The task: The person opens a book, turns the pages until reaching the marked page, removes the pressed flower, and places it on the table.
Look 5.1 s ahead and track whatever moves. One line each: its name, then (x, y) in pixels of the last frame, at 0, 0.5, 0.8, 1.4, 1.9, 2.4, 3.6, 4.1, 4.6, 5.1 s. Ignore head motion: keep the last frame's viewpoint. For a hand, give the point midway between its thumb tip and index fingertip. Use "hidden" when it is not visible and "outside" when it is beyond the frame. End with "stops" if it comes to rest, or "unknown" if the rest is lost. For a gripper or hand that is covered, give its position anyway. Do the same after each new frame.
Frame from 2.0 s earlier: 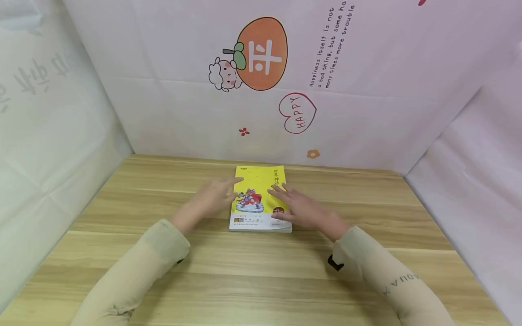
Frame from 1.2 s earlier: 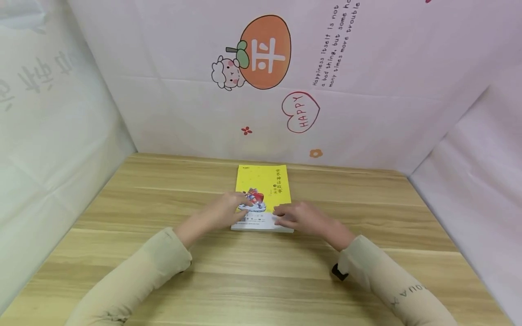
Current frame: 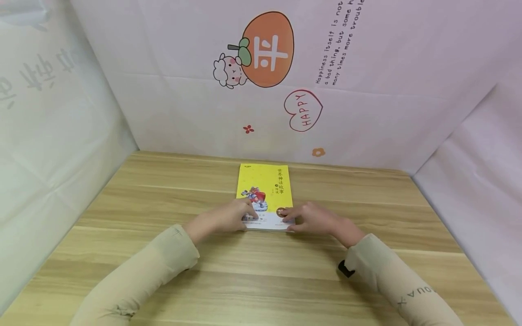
yellow paperback book: (264, 196) (264, 196) (264, 196) (264, 196) (263, 196) (264, 195) (265, 195) (264, 196) (256, 194) (246, 195)
left hand: (258, 224) (259, 223) (260, 223) (271, 221) (277, 219) (282, 214) (272, 184) (261, 183) (246, 186) (244, 184)
right hand: (289, 226) (289, 223) (288, 222) (288, 213) (287, 211) (289, 206) (290, 223) (291, 224) stops

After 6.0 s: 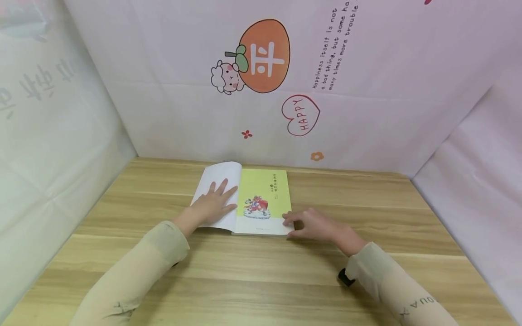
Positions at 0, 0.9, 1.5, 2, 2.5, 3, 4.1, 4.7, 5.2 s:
right hand: (290, 232) (293, 232) (294, 228) (293, 221) (290, 209) (283, 200) (264, 203) (260, 210) (259, 213)

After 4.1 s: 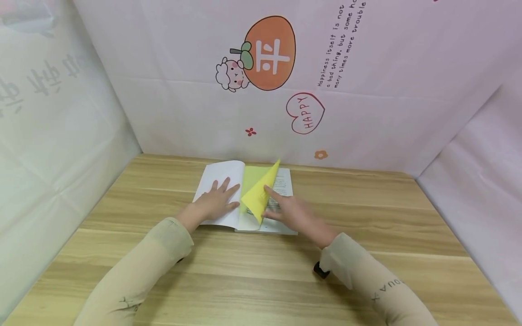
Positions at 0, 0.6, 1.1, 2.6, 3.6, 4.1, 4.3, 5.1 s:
right hand: (268, 201) (264, 208) (262, 211) (246, 210) (248, 213) (246, 217) (242, 225) (236, 235)

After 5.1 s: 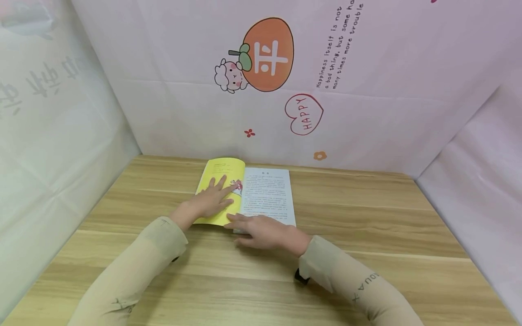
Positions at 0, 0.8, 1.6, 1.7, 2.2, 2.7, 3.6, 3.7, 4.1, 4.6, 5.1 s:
right hand: (235, 236) (272, 231) (286, 229) (286, 229) (293, 227) (292, 218) (282, 198) (280, 199) (271, 208) (267, 213) (258, 216)

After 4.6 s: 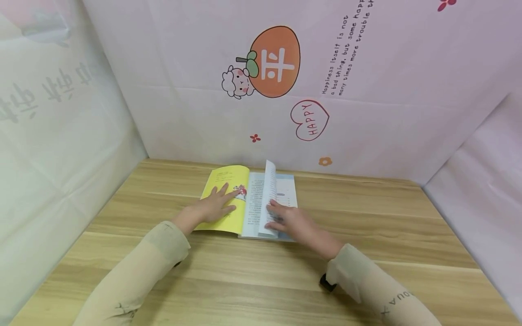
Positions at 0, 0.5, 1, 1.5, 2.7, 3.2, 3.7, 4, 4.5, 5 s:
right hand: (271, 217) (263, 220) (255, 228) (250, 229) (247, 227) (271, 228) (287, 235) (290, 236) (294, 236) (296, 235)

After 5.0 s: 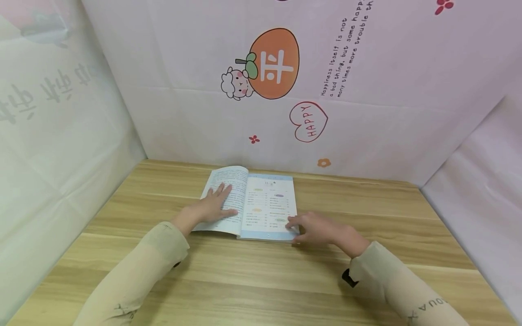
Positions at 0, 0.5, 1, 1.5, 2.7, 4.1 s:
right hand: (295, 236) (298, 235) (299, 232) (296, 221) (271, 218) (256, 224)

